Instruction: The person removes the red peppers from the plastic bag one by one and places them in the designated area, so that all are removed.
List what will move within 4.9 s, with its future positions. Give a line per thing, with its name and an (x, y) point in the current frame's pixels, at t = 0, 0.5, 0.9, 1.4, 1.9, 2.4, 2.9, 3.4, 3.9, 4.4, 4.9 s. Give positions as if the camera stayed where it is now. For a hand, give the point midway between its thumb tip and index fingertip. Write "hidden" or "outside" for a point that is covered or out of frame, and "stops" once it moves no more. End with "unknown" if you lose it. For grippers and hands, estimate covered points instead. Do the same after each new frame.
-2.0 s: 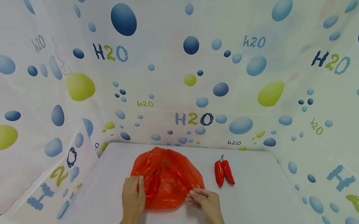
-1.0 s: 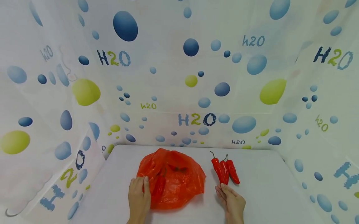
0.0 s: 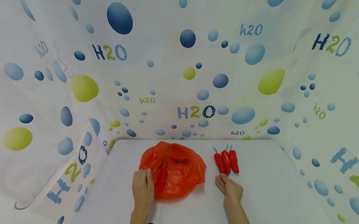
red pepper: (161, 179) (161, 179) (161, 179) (161, 179) (161, 179) (161, 179) (161, 178) (162, 177) (163, 176) (165, 174) (168, 171)
right hand: (219, 173) (220, 174) (215, 170) (189, 169) (170, 173) (163, 179) (161, 178) (158, 182) (160, 184) (162, 180) (165, 176)

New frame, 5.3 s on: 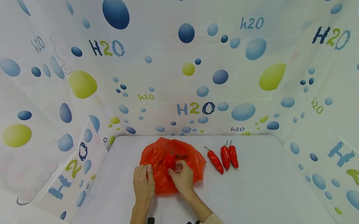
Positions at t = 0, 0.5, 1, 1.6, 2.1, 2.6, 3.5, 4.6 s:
red pepper: (171, 163) (176, 157) (183, 154) (196, 152) (204, 155) (207, 159) (212, 160) (211, 162)
right hand: (167, 166) (172, 159) (180, 155) (193, 154) (201, 157) (205, 163) (210, 166) (178, 164)

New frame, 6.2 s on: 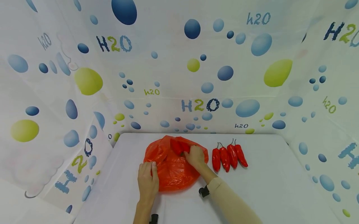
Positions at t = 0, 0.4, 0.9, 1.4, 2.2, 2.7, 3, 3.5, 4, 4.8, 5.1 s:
red pepper: (184, 147) (183, 148) (185, 149) (186, 149) (190, 148) (197, 150) (202, 151) (209, 152) (219, 156) (231, 161) (235, 162)
right hand: (183, 153) (184, 151) (184, 149) (185, 149) (190, 152) (197, 154) (201, 156) (209, 159) (218, 163) (231, 169) (234, 170)

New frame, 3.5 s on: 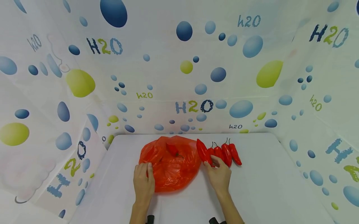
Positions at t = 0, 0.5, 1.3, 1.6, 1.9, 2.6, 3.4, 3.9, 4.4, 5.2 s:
red pepper: (204, 152) (214, 155) (225, 160) (229, 161) (234, 164) (237, 169) (238, 171) stops
right hand: (203, 158) (213, 163) (225, 167) (229, 169) (233, 171) (237, 175) (239, 176) (237, 171) (214, 165) (183, 158)

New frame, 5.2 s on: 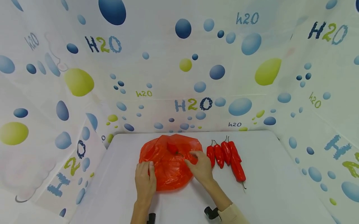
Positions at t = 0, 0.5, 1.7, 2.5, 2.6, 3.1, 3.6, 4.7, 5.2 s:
red pepper: (172, 148) (172, 148) (172, 148) (175, 147) (176, 147) (177, 148) (182, 148) (201, 154) (215, 159)
right hand: (183, 156) (177, 153) (171, 152) (173, 149) (174, 149) (175, 148) (183, 153) (199, 164) (212, 168)

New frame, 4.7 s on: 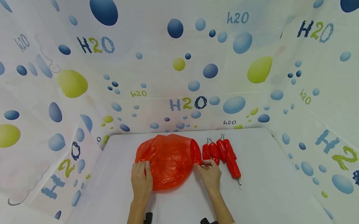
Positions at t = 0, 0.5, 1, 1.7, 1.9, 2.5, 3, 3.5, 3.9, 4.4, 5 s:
red pepper: (196, 152) (210, 157) (219, 160) (225, 165) (227, 167) (228, 166) (228, 168) stops
left hand: (146, 163) (146, 163) (146, 163) (147, 163) (147, 163) (147, 163) (146, 163) (143, 163) (141, 163) (139, 163) (138, 162)
right hand: (194, 162) (207, 166) (217, 169) (223, 174) (224, 174) (226, 174) (227, 174) (223, 167) (201, 158) (175, 153) (157, 152)

